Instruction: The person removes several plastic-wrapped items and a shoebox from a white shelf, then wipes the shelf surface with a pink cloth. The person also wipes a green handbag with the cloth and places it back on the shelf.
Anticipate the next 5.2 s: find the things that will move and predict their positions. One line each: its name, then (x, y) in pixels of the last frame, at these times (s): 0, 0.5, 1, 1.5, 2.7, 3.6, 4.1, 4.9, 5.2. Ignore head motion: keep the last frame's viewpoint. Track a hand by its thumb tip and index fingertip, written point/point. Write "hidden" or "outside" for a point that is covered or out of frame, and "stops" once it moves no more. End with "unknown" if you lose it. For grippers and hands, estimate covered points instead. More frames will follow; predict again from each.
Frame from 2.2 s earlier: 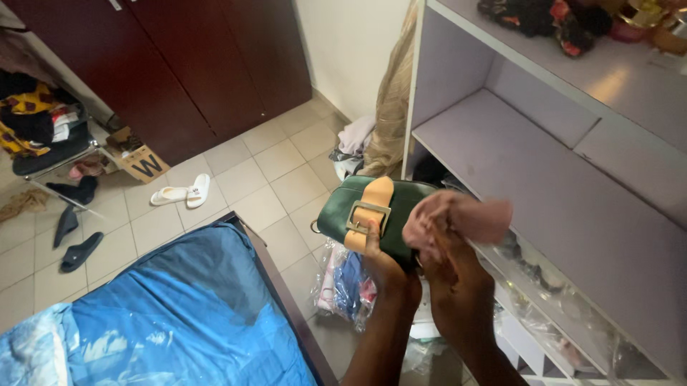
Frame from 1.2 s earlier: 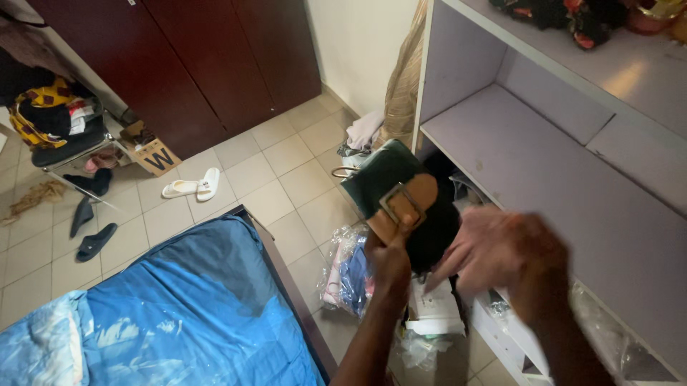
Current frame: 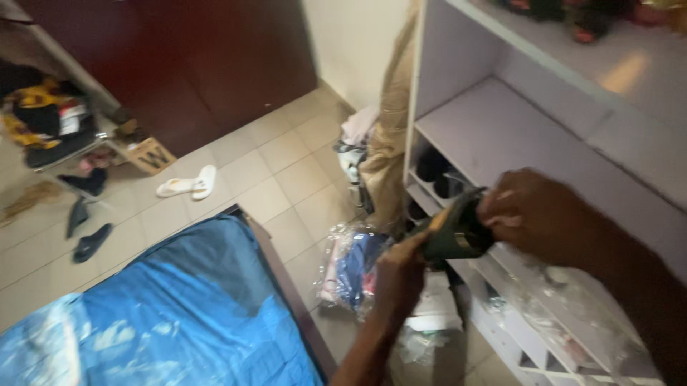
green handbag with tan strap: (451, 228) (454, 237) (447, 232) (438, 242) (445, 243) (490, 238) (598, 301) outside outside
pink cloth: (496, 209) (528, 246) (526, 247) (502, 292) (483, 231) (529, 306) (577, 378) outside outside
left hand: (417, 252)/(429, 234) (410, 259)/(424, 238) (406, 259)/(419, 234) (403, 259)/(417, 241) (427, 272)/(422, 243) (466, 263)/(465, 237) (573, 271)/(614, 270) outside outside
right hand: (482, 236)/(481, 222) (506, 235)/(490, 215) (510, 241)/(505, 234) (478, 262)/(463, 252) (481, 238)/(473, 218) (523, 293)/(556, 248) (589, 346)/(637, 333) (686, 383)/outside outside

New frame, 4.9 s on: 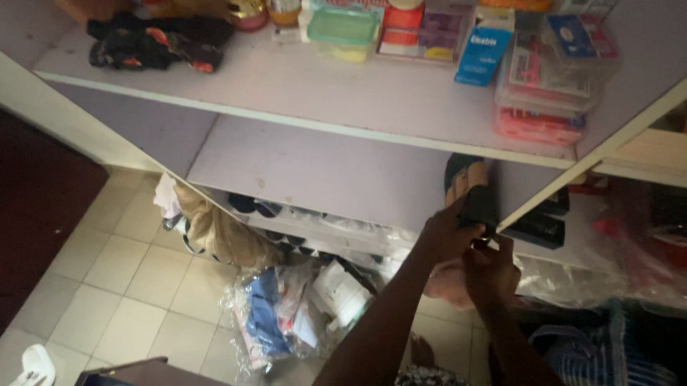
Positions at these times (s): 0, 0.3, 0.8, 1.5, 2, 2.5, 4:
green handbag with tan strap: (470, 195) (476, 195) (480, 197) (386, 299) stops
pink cloth: (449, 284) (460, 279) (467, 286) (406, 326) (370, 349) (361, 340) (385, 304)
left hand: (482, 232)/(470, 197) (475, 232)/(466, 194) (490, 231)/(476, 197) (335, 280)/(336, 279) (280, 340)/(277, 338) (307, 342)/(302, 339) (349, 308)/(348, 306)
right hand: (470, 249)/(492, 237) (483, 243)/(490, 244) (482, 240)/(486, 250) (409, 292)/(415, 294) (367, 327)/(377, 329) (365, 329)/(366, 323) (382, 319)/(373, 311)

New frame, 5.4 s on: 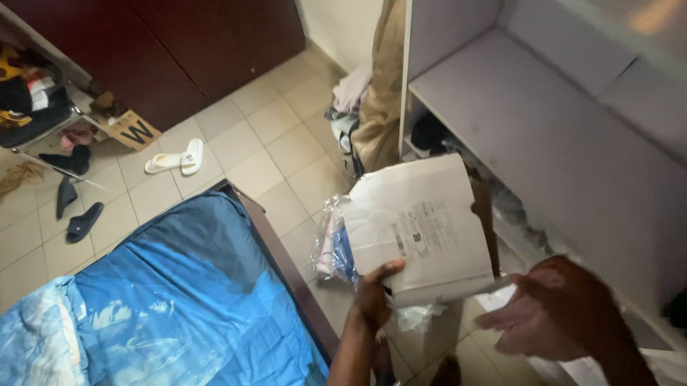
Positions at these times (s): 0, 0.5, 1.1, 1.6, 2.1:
pink cloth: (531, 325) (466, 244) (403, 231) (416, 207) (420, 242)
white cardboard box: (421, 228) (447, 214) (504, 240) (498, 241) (439, 197)
left hand: (397, 265)/(407, 259) (431, 268)/(428, 245) (455, 292)/(460, 261) (461, 276)/(467, 268) (410, 237)/(429, 211)
right hand: (500, 296)/(506, 244) (473, 272)/(482, 226) (423, 319)/(414, 300) (414, 264)/(409, 239) (435, 267)/(427, 261)

